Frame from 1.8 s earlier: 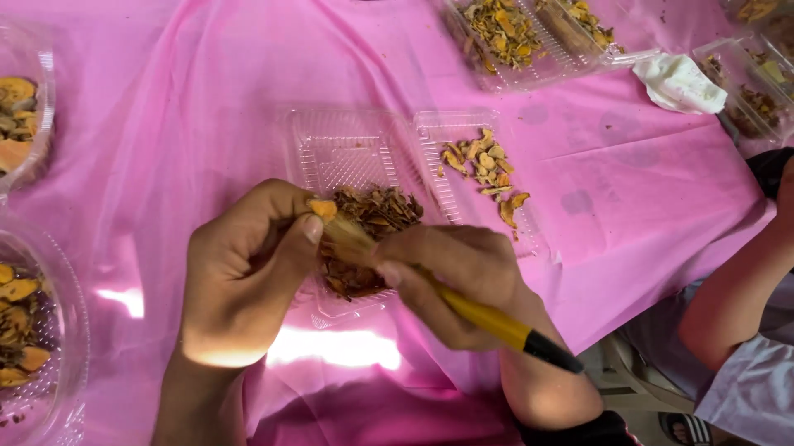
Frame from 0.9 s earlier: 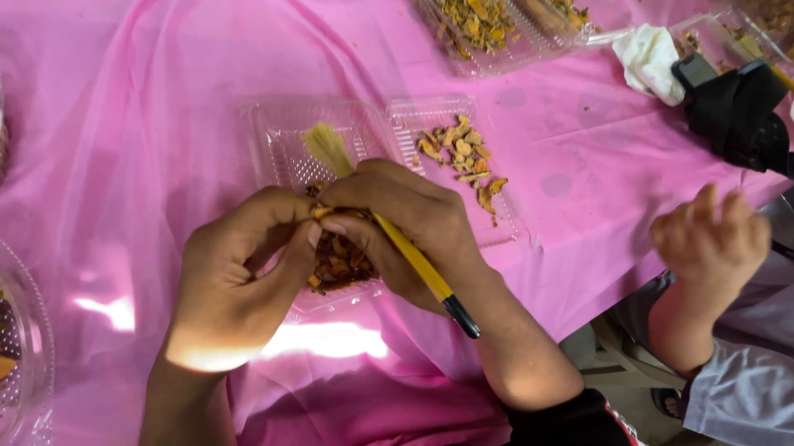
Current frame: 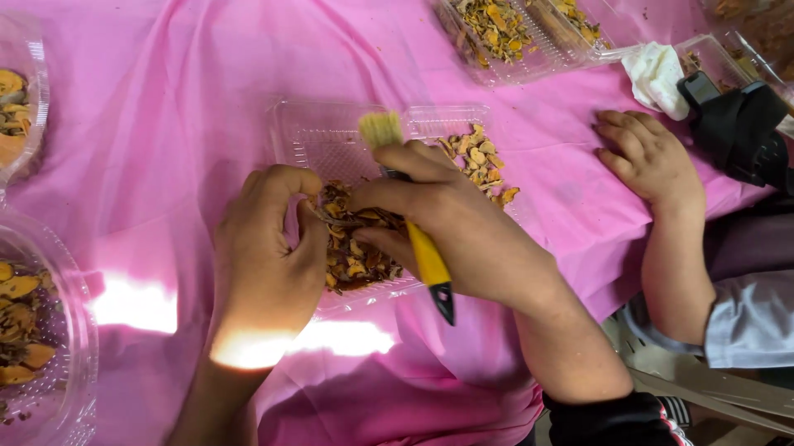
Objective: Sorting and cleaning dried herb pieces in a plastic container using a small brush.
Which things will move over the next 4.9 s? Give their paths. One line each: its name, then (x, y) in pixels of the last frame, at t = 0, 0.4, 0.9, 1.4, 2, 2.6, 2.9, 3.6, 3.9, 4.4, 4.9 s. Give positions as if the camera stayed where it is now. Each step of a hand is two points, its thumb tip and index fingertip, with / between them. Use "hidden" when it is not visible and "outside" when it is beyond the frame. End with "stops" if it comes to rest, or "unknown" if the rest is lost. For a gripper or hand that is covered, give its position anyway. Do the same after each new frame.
yellow-handled brush: (412, 223) (427, 219) (497, 229) (473, 231) (470, 236) (461, 215) (474, 225) (457, 239) (486, 256) (479, 230) (536, 177)
long pale herb strip: (335, 219) (347, 211) (343, 191) (343, 203) (357, 184) (368, 185) (365, 194) (379, 220) (350, 211) (366, 210) hidden
left hand: (303, 209)/(318, 189) (320, 216)/(333, 199) (328, 213)/(332, 227) (338, 220)/(340, 224) (339, 221)/(342, 217) (345, 222)/(348, 205) (344, 228)/(351, 231) (362, 244)/(366, 246) (338, 228)/(337, 229) (338, 221)/(339, 216) (340, 217)/(341, 203)
right hand: (356, 234)/(354, 213) (375, 207)/(372, 205) (442, 199)/(446, 165) (419, 219)/(424, 198) (425, 221)/(425, 201) (405, 198)/(395, 183) (415, 204)/(405, 192) (423, 217)/(407, 194) (433, 238)/(425, 223) (421, 201)/(402, 190) (495, 154)/(489, 142)

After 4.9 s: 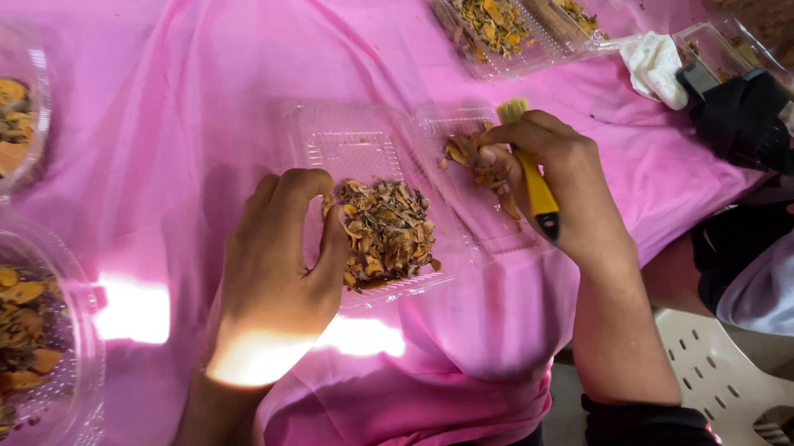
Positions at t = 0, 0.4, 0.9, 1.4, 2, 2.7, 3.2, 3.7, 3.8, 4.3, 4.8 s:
yellow-handled brush: (530, 171) (416, 236) (394, 241) (436, 209) (449, 248) (434, 278) (412, 257) (417, 266) (420, 264) (443, 256) (432, 289)
round orange herb slice: hidden hidden hidden (357, 222) (335, 221) (325, 213) (346, 247) (353, 242) (355, 239) (356, 229) hidden
left hand: (335, 218)/(335, 203) (320, 228)/(324, 198) (307, 216)/(316, 203) (345, 236)/(353, 235) (328, 246)/(332, 242) (310, 233)/(324, 229) (324, 256)/(324, 275) (333, 251)/(332, 267) (338, 250)/(336, 266) (341, 250)/(347, 259) (323, 230)/(334, 232)
right hand: (488, 149)/(482, 137) (373, 259)/(353, 246) (358, 267)/(347, 262) (366, 218)/(364, 208) (396, 217)/(383, 189) (376, 258)/(355, 241) (378, 252)/(357, 226) (381, 264)/(366, 234) (382, 256)/(373, 225) (392, 234)/(398, 198) (392, 266)/(389, 240)

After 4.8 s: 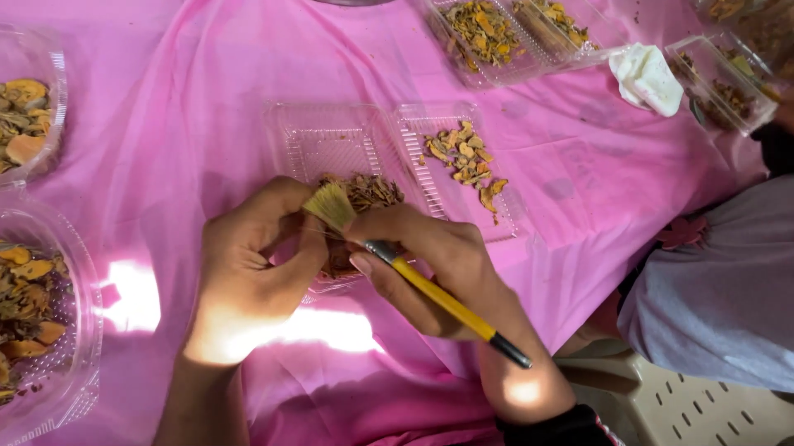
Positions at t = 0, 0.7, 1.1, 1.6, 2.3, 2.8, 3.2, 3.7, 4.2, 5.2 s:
yellow-handled brush: (412, 275) (519, 172) (389, 219) (417, 194) (393, 217) (381, 197) (400, 198) (399, 257) (423, 258) (396, 232)
tiny yellow-brown herb piece: hidden hidden hidden hidden hidden hidden (333, 199) (314, 202) (317, 194) (336, 210)
left hand: (316, 221)/(325, 222) (305, 208)/(313, 194) (303, 219)/(315, 201) (333, 229)/(343, 210) (317, 212)/(318, 207) (317, 213)/(322, 209) (326, 215)/(335, 214) (311, 212)/(317, 217) (304, 209)/(312, 216) (328, 225)/(332, 234)
right hand: (375, 252)/(373, 228) (466, 144)/(468, 146) (346, 220)/(341, 212) (342, 205)/(348, 205) (348, 225)/(339, 213) (333, 193)/(335, 202) (332, 194)/(335, 195) (363, 242)/(368, 206) (368, 236)/(367, 212) (344, 207)/(334, 204)

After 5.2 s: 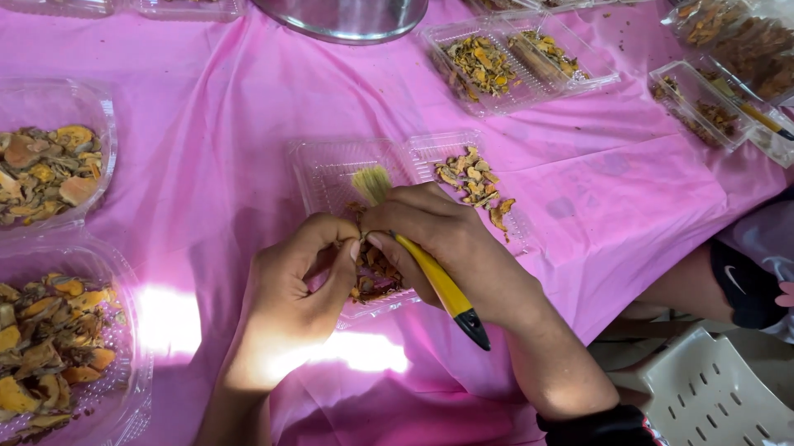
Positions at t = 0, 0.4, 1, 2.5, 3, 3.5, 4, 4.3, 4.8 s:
yellow-handled brush: (419, 256) (415, 256) (447, 291) (386, 243) (425, 234) (420, 225) (415, 295) (408, 307) (398, 270)
tiny yellow-brown herb piece: (362, 238) (355, 236) (337, 234) hidden hidden hidden hidden hidden hidden
small orange herb chip: hidden hidden hidden hidden (362, 233) (354, 239) (351, 244) (350, 247) (347, 251)
left hand: (353, 251)/(358, 260) (353, 253)/(353, 260) (327, 246)/(336, 255) (336, 232)/(335, 209) (355, 249)/(364, 232) (355, 246)/(366, 240) (340, 246)/(351, 246) (338, 246)/(344, 241) (340, 252)/(344, 264)
right hand: (373, 235)/(363, 233) (362, 240)/(359, 223) (393, 265)/(390, 248) (349, 255)/(336, 254) (366, 238)/(364, 235) (357, 237)/(361, 231) (389, 279)/(387, 251) (381, 278)/(362, 255) (367, 267)/(353, 240)

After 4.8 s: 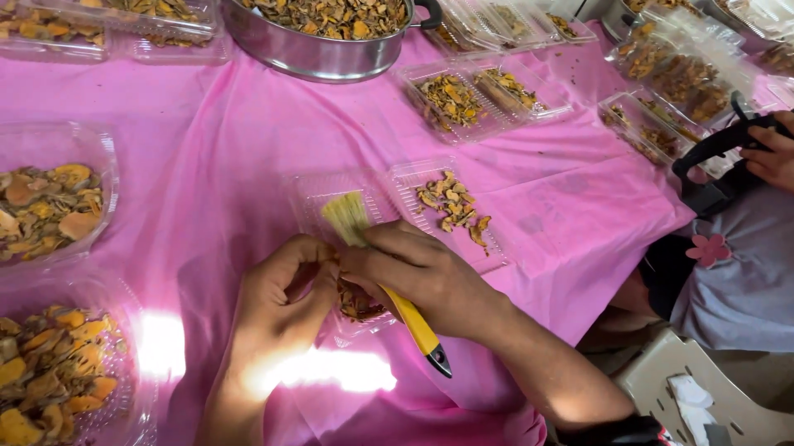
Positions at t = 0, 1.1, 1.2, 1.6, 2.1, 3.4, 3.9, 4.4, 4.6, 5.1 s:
yellow-handled brush: (387, 284) (443, 323) (436, 313) (419, 310) (433, 224) (418, 223) (446, 227) (473, 281) (485, 277) (470, 263)
small orange herb chip: (339, 269) (341, 254) (341, 253) hidden hidden hidden hidden hidden hidden hidden
narrow orange herb piece: hidden hidden hidden hidden hidden (376, 228) (383, 235) (355, 249) (357, 244) (375, 257)
left hand: (332, 271)/(336, 282) (338, 271)/(345, 270) (336, 276)/(346, 272) (328, 268)/(333, 275) (334, 263)/(331, 280) (354, 233)/(362, 243) (371, 256)/(373, 274) (347, 254)/(356, 274) (342, 255)/(348, 276) (355, 269)/(361, 289)
right hand: (359, 282)/(345, 258) (399, 298)/(388, 276) (397, 301)/(394, 270) (383, 295)/(370, 276) (399, 227)/(382, 226) (399, 230)/(398, 229) (409, 229)/(423, 230) (431, 279)/(437, 252) (437, 270)/(437, 259) (428, 257)/(425, 241)

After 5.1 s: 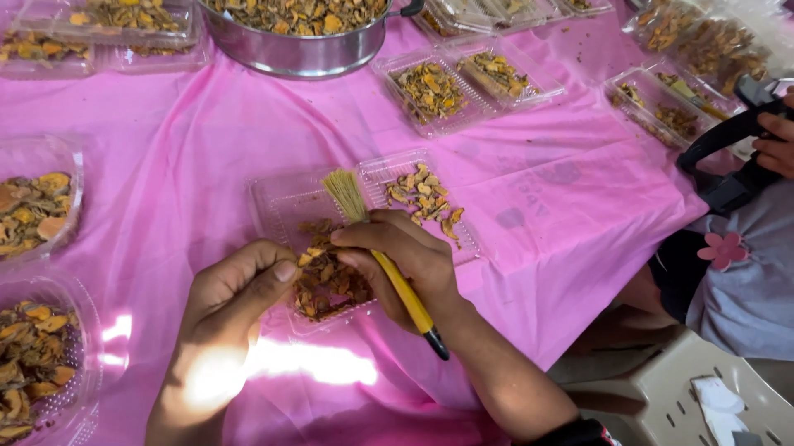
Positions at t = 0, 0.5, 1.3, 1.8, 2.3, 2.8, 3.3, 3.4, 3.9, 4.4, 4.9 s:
yellow-handled brush: (386, 264) (356, 287) (428, 267) (445, 207) (367, 222) (359, 235) (362, 246) (351, 247) (327, 236) (345, 239) (346, 290)
narrow orange herb piece: (308, 256) (308, 277) (306, 276) hidden hidden hidden hidden hidden hidden hidden hidden
pale tan herb chunk: hidden hidden hidden hidden hidden hidden (308, 245) (294, 250) (276, 243) (272, 235) (268, 234)
left hand: (284, 268)/(294, 288) (294, 278)/(297, 312) (297, 277)/(299, 307) (322, 244)/(327, 246) (274, 255)/(282, 243) (264, 254)/(273, 250) (279, 251)/(281, 239) (285, 257)/(291, 242) (269, 255)/(283, 249) (259, 245)/(269, 239) (252, 245)/(263, 254)
right hand: (340, 258)/(338, 241) (321, 284)/(319, 266) (394, 261)/(383, 235) (395, 203)/(398, 205) (345, 231)/(316, 222) (333, 248)/(337, 247) (314, 241)/(313, 242) (299, 250)/(296, 249) (275, 245)/(270, 240) (296, 239)/(290, 227) (304, 266)/(301, 260)

